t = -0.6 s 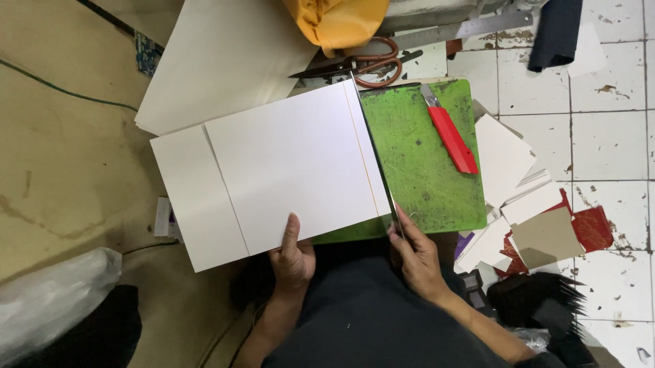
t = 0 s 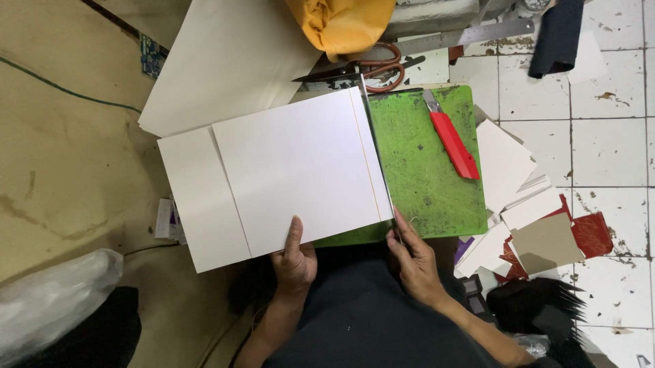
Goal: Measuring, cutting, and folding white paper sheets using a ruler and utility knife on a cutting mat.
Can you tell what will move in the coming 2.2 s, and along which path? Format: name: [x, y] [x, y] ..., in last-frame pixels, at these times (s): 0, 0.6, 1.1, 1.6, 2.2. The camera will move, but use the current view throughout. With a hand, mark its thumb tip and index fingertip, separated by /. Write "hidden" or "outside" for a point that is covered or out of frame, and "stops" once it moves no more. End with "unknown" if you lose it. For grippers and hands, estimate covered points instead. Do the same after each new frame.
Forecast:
white paper sheets with orange line: [276, 180] [276, 182] [256, 178] [294, 183] [334, 180]
steel ruler: [382, 160] [397, 157] [435, 167] stops
left hand: [297, 223]/[274, 206] [295, 225]/[277, 208] [236, 240]/[249, 235] [256, 175]/[266, 155] [308, 140]/[311, 119]
right hand: [393, 239]/[400, 209] [406, 235]/[414, 204] [435, 213]/[446, 185] [346, 231]/[346, 225] [352, 256]/[346, 250]

